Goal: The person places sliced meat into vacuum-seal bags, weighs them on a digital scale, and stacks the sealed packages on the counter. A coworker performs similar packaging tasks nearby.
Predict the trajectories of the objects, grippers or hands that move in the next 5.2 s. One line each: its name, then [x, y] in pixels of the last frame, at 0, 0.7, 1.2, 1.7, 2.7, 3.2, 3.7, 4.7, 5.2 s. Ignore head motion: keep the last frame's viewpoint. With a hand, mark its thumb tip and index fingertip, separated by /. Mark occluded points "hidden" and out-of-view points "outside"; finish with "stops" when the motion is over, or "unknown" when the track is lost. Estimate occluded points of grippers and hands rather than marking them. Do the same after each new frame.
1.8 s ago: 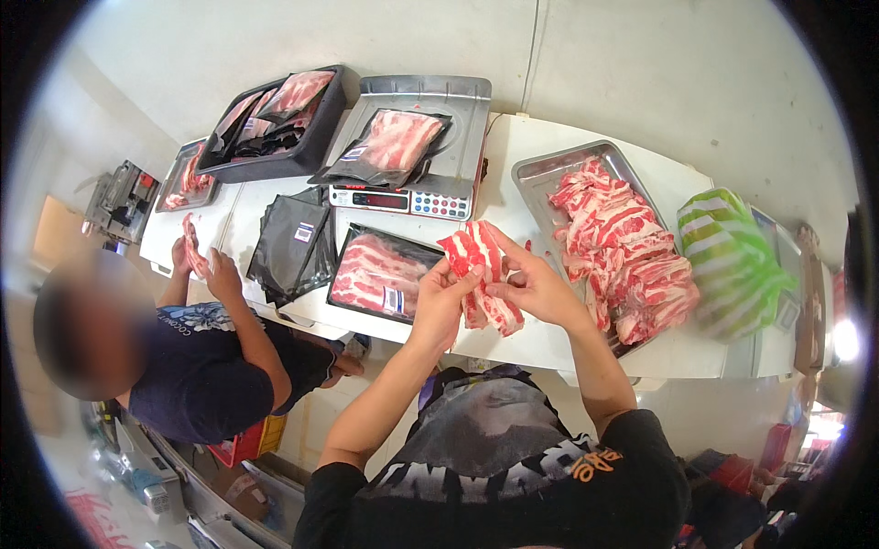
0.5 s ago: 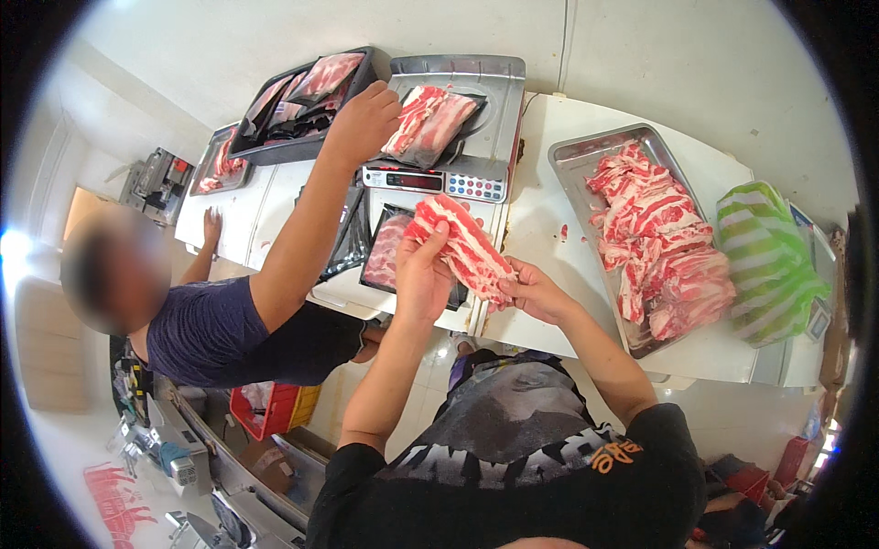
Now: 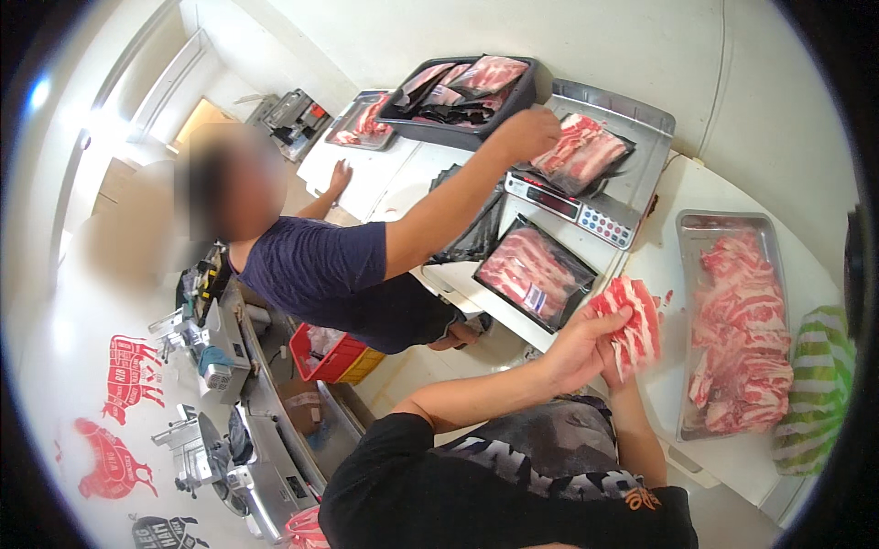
stack of sliced meat: [628, 324] [606, 360] [611, 347] [617, 350] [537, 279] [537, 275] [540, 273] [544, 269] hidden
left hand: [626, 305]/[639, 291] [569, 316]/[579, 309] [577, 308]/[592, 306] [575, 308]/[570, 289] [557, 344]/[559, 339] [521, 274]/[523, 258] [522, 283]/[528, 261] [528, 277]/[524, 271] [549, 337]/[544, 362]
right hand: [642, 316]/[630, 294] [661, 339]/[594, 319] [661, 330]/[600, 311] [663, 336]/[618, 314] [550, 267]/[530, 256] [556, 264]/[534, 255] [562, 296]/[558, 294] [571, 327]/[571, 303] [588, 289]/[597, 292]

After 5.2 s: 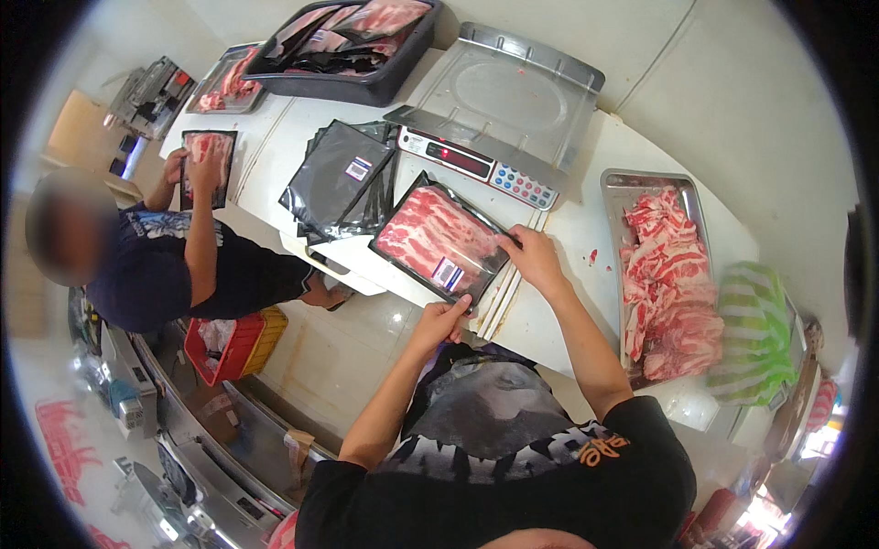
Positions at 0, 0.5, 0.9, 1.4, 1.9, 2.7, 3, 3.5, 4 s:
black vacuum-seal bag: [442, 239] [439, 237] [429, 247] [315, 191] [305, 206] [277, 6] [335, 22] stops
black vacuum-seal bag: [335, 176] [335, 176] [335, 176] [335, 176] [335, 176] [335, 176] [335, 176] [340, 176] [355, 183]
left hand: [466, 298]/[464, 324] [463, 292]/[458, 311] [371, 241]/[371, 270] [287, 232]/[277, 272] [271, 234]/[261, 266] [227, 8]/[226, 23] [310, 40]/[309, 54] [253, 23]/[260, 26] [332, 239]/[340, 243]
right hand: [501, 241]/[510, 241] [501, 228]/[512, 240] [487, 185]/[487, 201] [403, 156]/[401, 180] [359, 169]/[360, 189] outside [343, 46]/[345, 53] [355, 200]/[362, 181] [370, 175]/[370, 140]

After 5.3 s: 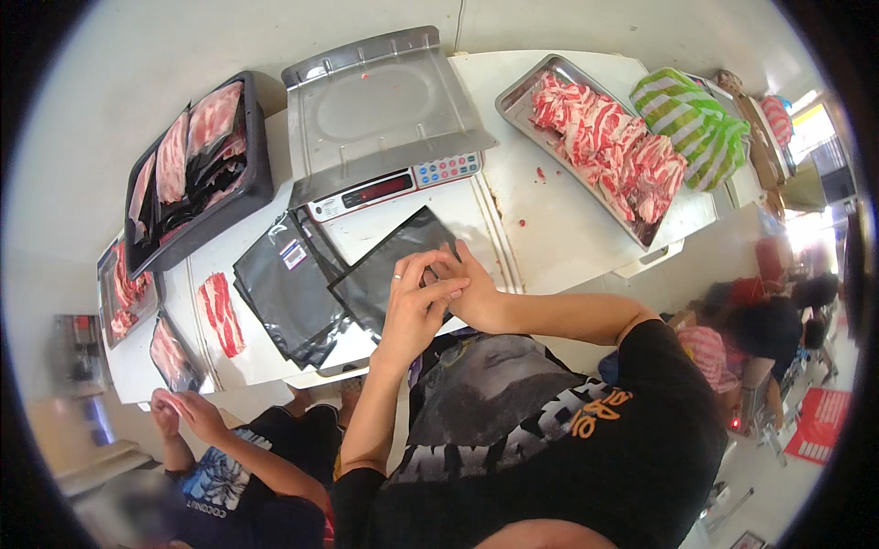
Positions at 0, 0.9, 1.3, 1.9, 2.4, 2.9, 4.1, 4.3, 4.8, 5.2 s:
black vacuum-seal bag: [389, 274] [426, 264] [403, 277] [429, 238] [426, 238] stops
small meat slice: hidden hidden hidden hidden hidden [554, 154] [556, 159] [556, 157] [552, 184] [473, 261]
left hand: [460, 295]/[465, 279] [457, 254]/[444, 252] [424, 268]/[416, 266] [463, 271]/[452, 262] [457, 271]/[452, 267] [458, 270]/[453, 267] [455, 270]/[448, 272] [459, 267]/[453, 270] [456, 265]/[454, 268] [466, 265]/[465, 269]
right hand: [441, 296]/[433, 270] [584, 227]/[571, 211] [626, 172]/[623, 170] [581, 185]/[564, 174] [609, 171]/[606, 142] [600, 194]/[586, 172] [558, 177]/[553, 154] [556, 170]/[549, 150] [558, 191]/[543, 174] [469, 252]/[451, 246]

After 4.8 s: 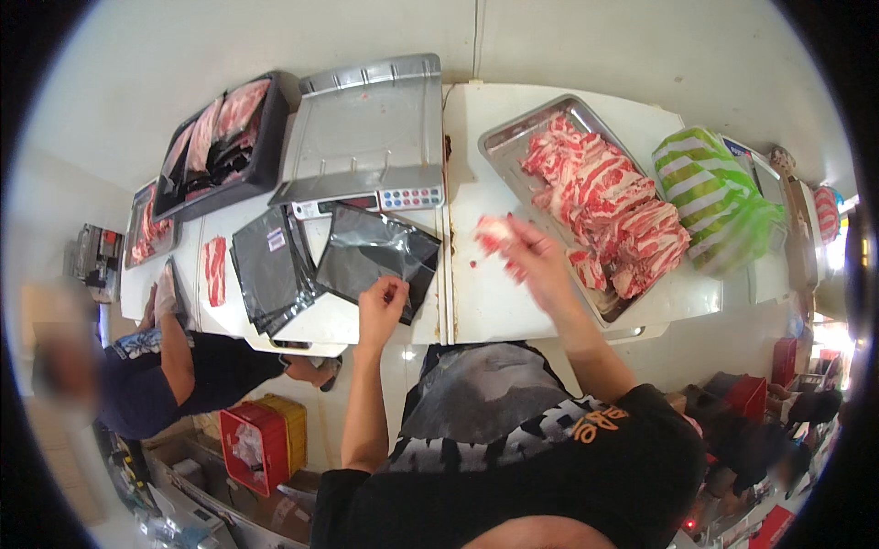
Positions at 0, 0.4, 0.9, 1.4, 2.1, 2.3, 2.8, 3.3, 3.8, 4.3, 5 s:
black vacuum-seal bag: [376, 259] [369, 256] [357, 272] [352, 265] [391, 260] [390, 259] [385, 263] [385, 263] [385, 263] [381, 261] [387, 266]
small meat slice: [500, 236] [420, 286] [366, 281] [334, 281] [364, 273] [354, 280] stops
small meat slice: hidden hidden hidden hidden hidden hidden hidden [601, 285] [605, 289] [470, 304] [377, 252]
left hand: [405, 285]/[404, 287] [407, 289]/[406, 292] [406, 305]/[402, 307] [406, 316]/[401, 315] [371, 282]/[370, 274] [374, 275]/[370, 266] [439, 302]/[432, 298] [493, 303]/[489, 297] [454, 307]/[450, 297] [418, 288]/[414, 286] [458, 307]/[455, 306]
right hand: [506, 244]/[501, 223] [419, 277]/[409, 267] [395, 295]/[379, 272] [356, 282]/[344, 271] [404, 283]/[389, 263] [462, 277]/[446, 270] [559, 242]/[563, 225] [582, 294]/[581, 274] [598, 303]/[589, 280] [463, 304]/[447, 287] [560, 213]/[554, 195]

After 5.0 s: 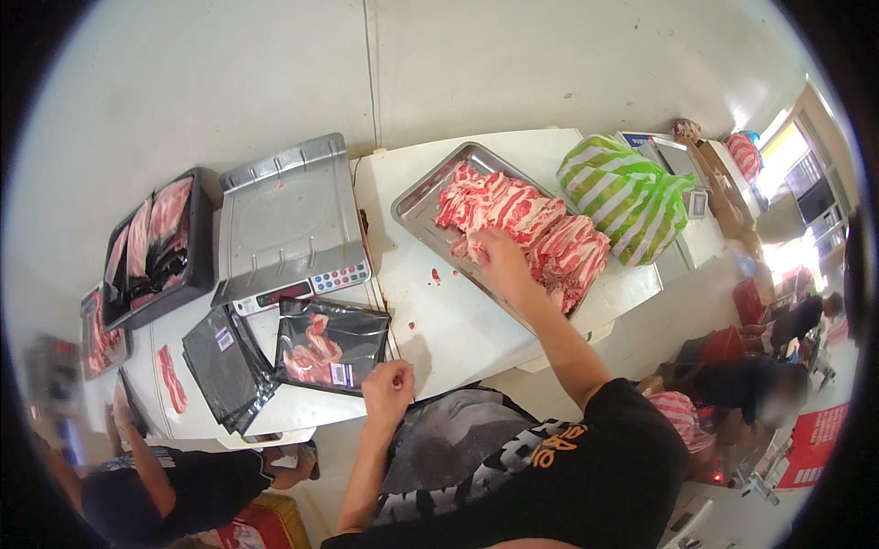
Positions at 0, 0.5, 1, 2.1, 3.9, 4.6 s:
black vacuum-seal bag: [331, 347] [331, 347] [331, 347] [331, 347] [333, 347] [313, 346]
marbled meat slice: hidden [457, 188] [437, 188] [457, 248] [458, 312] [334, 341]
left hand: [409, 368]/[406, 367] [445, 370]/[441, 369] [430, 392]/[426, 393] [443, 384]/[439, 385] [384, 374]/[373, 383] [369, 368]/[365, 369]
right hand: [479, 256]/[470, 241] [450, 204]/[450, 176] [449, 191]/[444, 184] [477, 263]/[473, 236] [483, 312]/[461, 297] [351, 345]/[332, 332]

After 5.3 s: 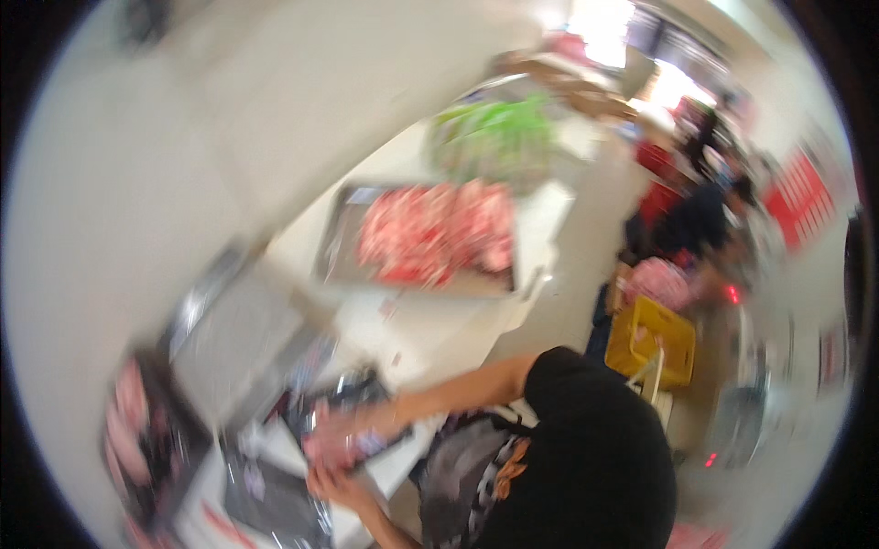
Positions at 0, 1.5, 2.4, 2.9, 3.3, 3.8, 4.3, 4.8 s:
black vacuum-seal bag: [343, 423] [345, 419] [345, 419] [332, 418] [351, 418] [362, 415] [360, 409] [361, 407]
marbled meat slice: hidden [397, 281] [414, 334] [387, 399] [345, 409] [341, 408] [338, 404] [333, 406]
left hand: [333, 466]/[320, 458] [436, 403]/[429, 401] [430, 419]/[426, 420] [386, 418]/[382, 425] [413, 411]/[407, 416] [403, 455]/[398, 456] [387, 455]/[383, 454] [404, 445]/[401, 443]
right hand: [341, 461]/[322, 453] [411, 297]/[392, 279] [436, 308]/[400, 322] [399, 398]/[368, 399] [351, 413]/[326, 403] [386, 421]/[351, 415] [376, 415]/[339, 404] [352, 409]/[324, 404]

